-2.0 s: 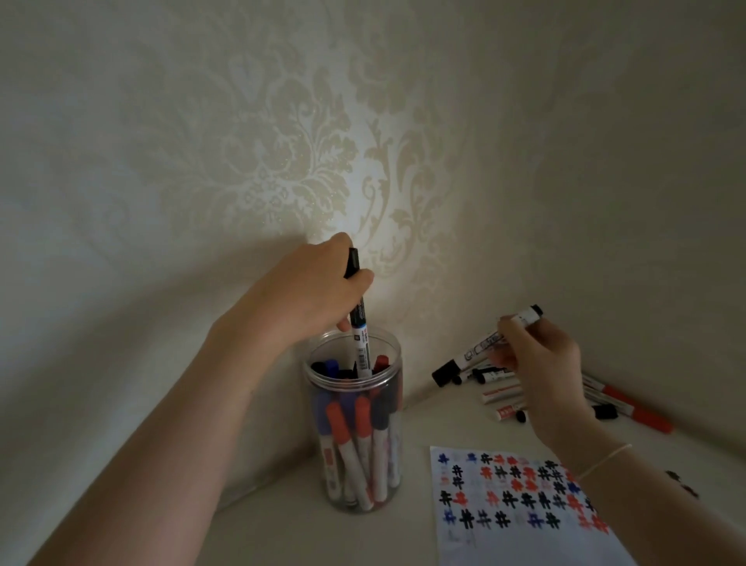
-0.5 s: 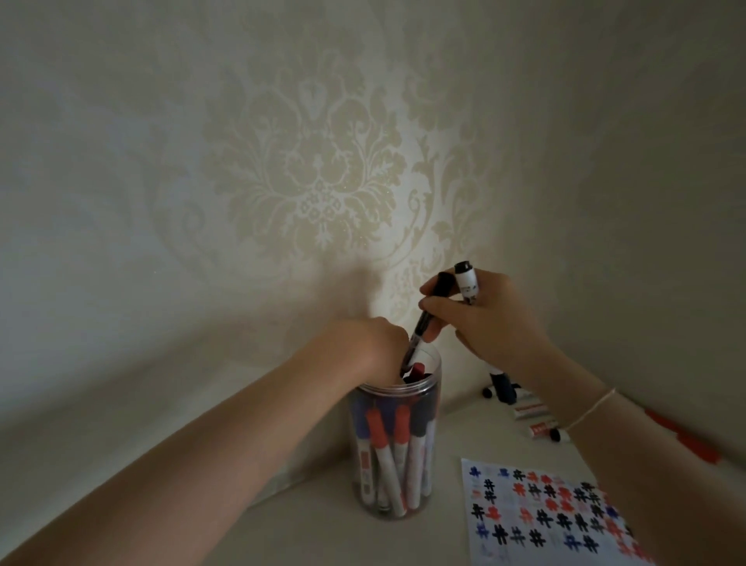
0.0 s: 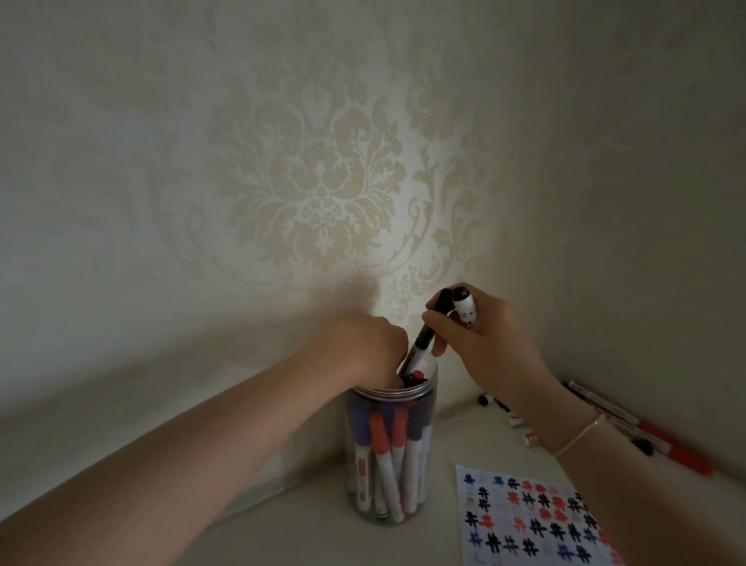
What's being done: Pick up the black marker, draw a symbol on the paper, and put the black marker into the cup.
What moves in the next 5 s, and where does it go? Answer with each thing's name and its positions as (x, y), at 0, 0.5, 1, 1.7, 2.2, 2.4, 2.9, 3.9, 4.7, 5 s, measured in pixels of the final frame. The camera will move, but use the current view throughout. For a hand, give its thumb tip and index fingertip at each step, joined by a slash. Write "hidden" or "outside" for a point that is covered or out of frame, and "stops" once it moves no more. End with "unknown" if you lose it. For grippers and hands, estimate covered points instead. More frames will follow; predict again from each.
black marker with white barrel: (424, 338) (429, 334) (396, 375) (404, 378) stops
black marker with white barrel: (469, 315) (480, 305) (420, 321) (508, 321) (587, 375) (608, 437) (624, 504) (568, 506) (571, 509) (599, 509)
black marker cap: hidden hidden hidden (468, 363) (518, 435) (539, 465) (508, 472) (501, 466) stops
left hand: (419, 368)/(382, 365) (389, 356)/(386, 358) (378, 357)/(364, 360) (460, 295)/(460, 293) (568, 384)/(576, 409) (583, 453)/(584, 439) (494, 499)/(532, 482) outside/(521, 482) stops
right hand: (429, 312)/(431, 315) (439, 294)/(443, 306) (392, 338)/(410, 337) (500, 279)/(483, 289) (545, 354)/(571, 376) (579, 410)/(589, 427) (549, 481)/(571, 506) (519, 510)/(537, 532) (520, 503)/(536, 526) (530, 489)/(545, 515)

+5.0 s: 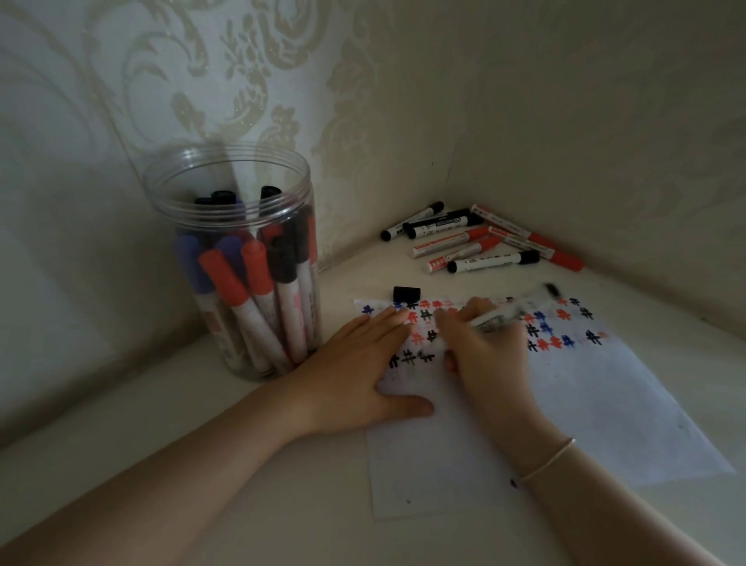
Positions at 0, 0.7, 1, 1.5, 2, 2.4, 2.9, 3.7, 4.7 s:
black marker with white barrel: (501, 315) (516, 302) (502, 302) (498, 301) (478, 99) (228, 104) (258, 131) (242, 120) (247, 210)
black marker with white printed barrel: (493, 261) (493, 261) (493, 261) (493, 261) (493, 261) (493, 261) (454, 264) (353, 126) (374, 151)
black marker cap: (407, 294) (426, 289) (431, 294) (426, 294) (389, 65) outside (198, 2) (220, 18) hidden
black marker cap: (529, 257) (529, 257) (529, 257) (529, 257) (529, 257) (529, 257) (491, 256) (379, 255) (360, 274)
left hand: (440, 401)/(426, 304) (423, 294)/(428, 279) (431, 301)/(441, 285) (459, 286)/(454, 304) (468, 50)/(437, 63) outside/(189, 6) (267, 18)/(239, 35) (255, 36)/(235, 46) (242, 187)/(245, 199)
right hand: (435, 311)/(450, 331) (502, 284)/(506, 293) (495, 288)/(503, 298) (482, 278)/(482, 295) (486, 46)/(466, 103) (466, 258)/(460, 242) (453, 262)/(437, 250) (290, 167)/(280, 160) (310, 159)/(334, 158)

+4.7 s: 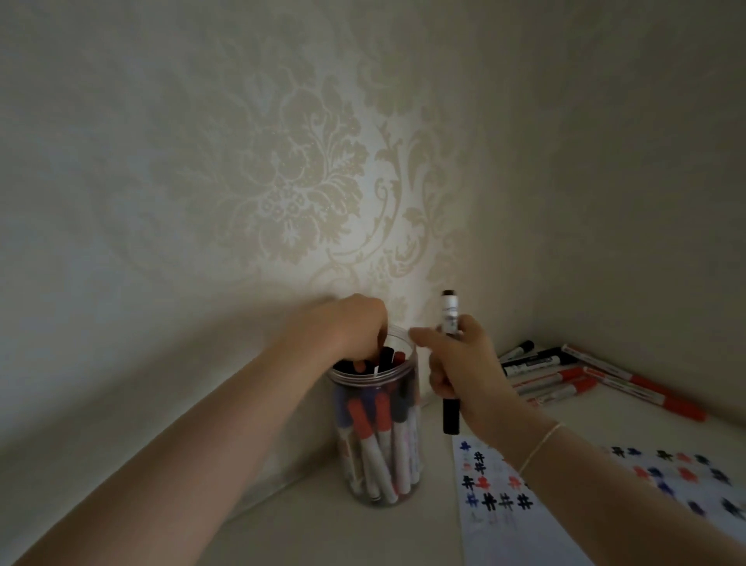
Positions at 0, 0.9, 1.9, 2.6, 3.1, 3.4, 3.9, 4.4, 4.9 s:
black marker with white printed barrel: (450, 361) (593, 389) (564, 460) (567, 466) (563, 463) (611, 473) (576, 473) (569, 466) (524, 470)
black marker cap: (451, 417) (520, 419) hidden hidden hidden (488, 455) (503, 475) (504, 475) (498, 443)
left hand: (369, 350)/(370, 357) (570, 406)/(583, 427) (487, 464)/(510, 452) (488, 464)/(511, 452) (489, 465)/(512, 455) (511, 457)/(511, 421) (529, 491)/(523, 466) (538, 478)/(538, 480) (490, 431)/(507, 460)
right hand: (413, 334)/(429, 333) (535, 365)/(548, 387) (528, 472)/(552, 489) (526, 471)/(546, 487) (530, 474)/(554, 490) (544, 438)/(552, 448) (536, 452)/(548, 465) (559, 414)/(558, 456) (545, 438)/(577, 481)

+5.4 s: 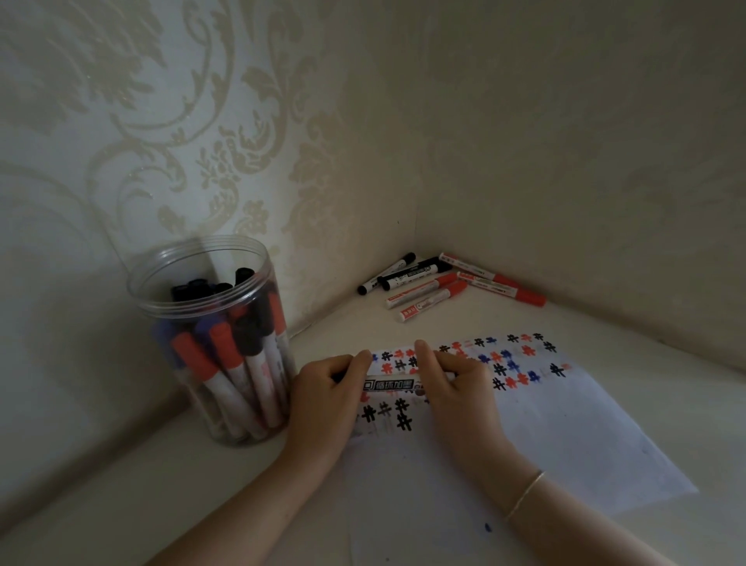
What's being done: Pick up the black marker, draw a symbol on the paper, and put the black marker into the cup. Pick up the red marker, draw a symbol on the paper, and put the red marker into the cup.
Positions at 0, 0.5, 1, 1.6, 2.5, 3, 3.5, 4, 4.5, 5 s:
black marker with white printed barrel: (394, 384) (398, 294) (201, 208) (187, 194) hidden hidden hidden hidden hidden hidden
red marker with white barrel: (432, 300) (436, 296) (439, 292) (316, 212) (408, 199) (453, 262) (500, 313) (481, 372) (471, 375) (474, 373)
black marker cap: (366, 319) (353, 269) (179, 138) (170, 128) hidden hidden hidden hidden hidden hidden
red marker cap: hidden hidden hidden (354, 262) (372, 248) (355, 285) (337, 323) (319, 363) stops
left hand: (367, 349)/(381, 382) (400, 273)/(368, 252) (200, 154)/(211, 126) (201, 143)/(169, 110) (408, 256)/(384, 242) (439, 282)/(450, 311) (387, 347)/(401, 307) (434, 462)/(424, 357) stops
right hand: (420, 341)/(437, 395) (433, 277)/(415, 333) (411, 317)/(393, 290) (269, 189)/(276, 180) (388, 150)/(391, 196) (409, 267)/(422, 280) (445, 314)/(453, 316) (440, 377)/(457, 388) (435, 383)/(445, 395) (439, 381)/(447, 394)

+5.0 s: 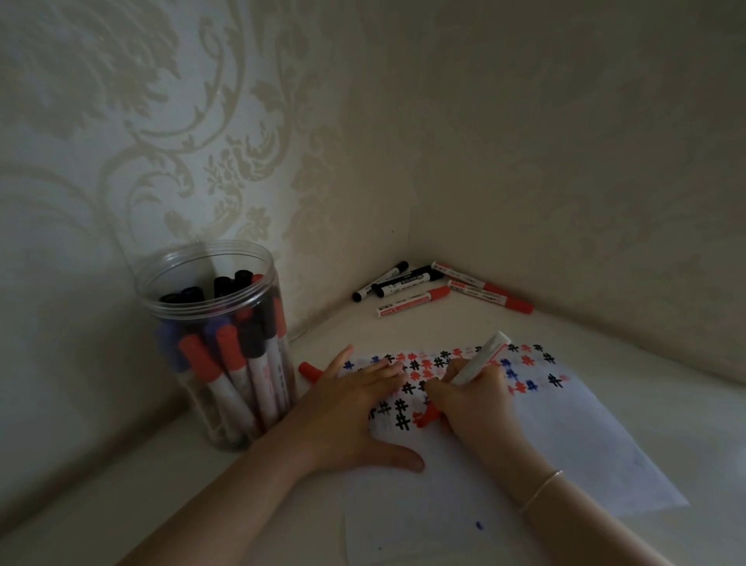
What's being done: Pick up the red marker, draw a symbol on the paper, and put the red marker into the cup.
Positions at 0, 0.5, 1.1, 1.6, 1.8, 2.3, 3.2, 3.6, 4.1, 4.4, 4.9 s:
red marker with white barrel: (466, 376) (506, 358) (492, 346) (461, 361) (453, 372) (429, 371) (189, 156) (232, 214) (193, 235) (198, 250) (204, 272)
red marker with white barrel: (414, 301) (414, 301) (414, 301) (414, 301) (414, 301) (414, 301) (429, 298) (434, 297) (369, 260) (360, 258) (399, 232)
red marker cap: (310, 372) (310, 372) (353, 372) (396, 372) (403, 388) (369, 370) (129, 42) hidden hidden hidden hidden
left hand: (428, 463)/(417, 361) (422, 414)/(409, 338) (401, 367)/(393, 360) (422, 372)/(416, 354) (433, 389)/(426, 372) (416, 349)/(402, 381) (185, 51)/(153, 92) (234, 146)/(209, 162) (205, 154)/(175, 159) (229, 264)/(213, 279) (319, 201)/(296, 223)
right hand: (432, 384)/(440, 397) (457, 345)/(475, 359) (474, 331)/(482, 340) (453, 343)/(470, 359) (433, 357)/(439, 371) (442, 335)/(459, 378) (395, 303)/(383, 284) (394, 303)/(386, 295) (362, 255)/(362, 244) (353, 250)/(359, 244) (416, 192)/(416, 198)

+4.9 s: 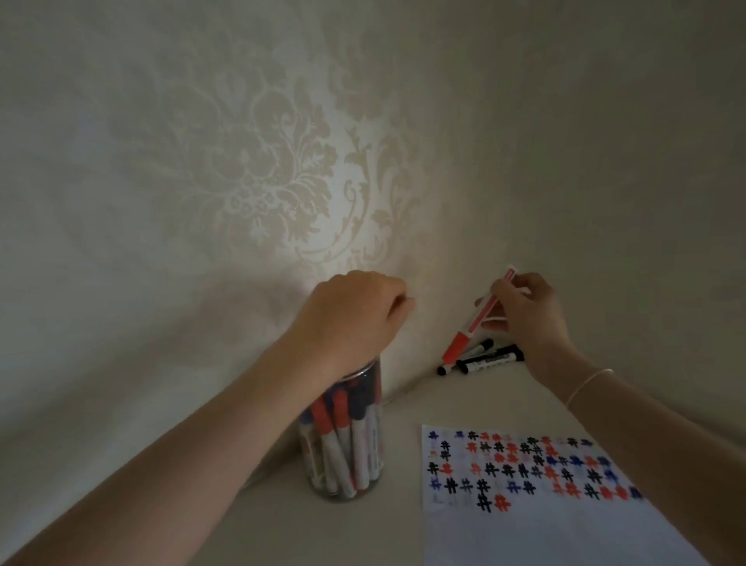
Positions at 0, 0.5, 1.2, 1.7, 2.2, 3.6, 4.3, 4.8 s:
red marker with white barrel: (480, 315) (529, 325) (608, 425) (574, 457) (562, 459) (615, 440) (573, 439) (534, 426)
red marker cap: (456, 348) hidden hidden (473, 417) (473, 417) (501, 417) (511, 438) hidden
left hand: (413, 298)/(394, 312) (517, 344)/(522, 359) (487, 421)/(504, 404) (484, 454)/(509, 441) (480, 451)/(506, 441) (509, 426)/(507, 404) (534, 444)/(539, 439) (506, 400)/(493, 435)
right hand: (495, 284)/(495, 288) (488, 326)/(506, 339) (538, 422)/(563, 432) (530, 457)/(541, 475) (523, 463)/(534, 475) (597, 419)/(597, 427) (560, 419)/(568, 442) (558, 401)/(574, 438)

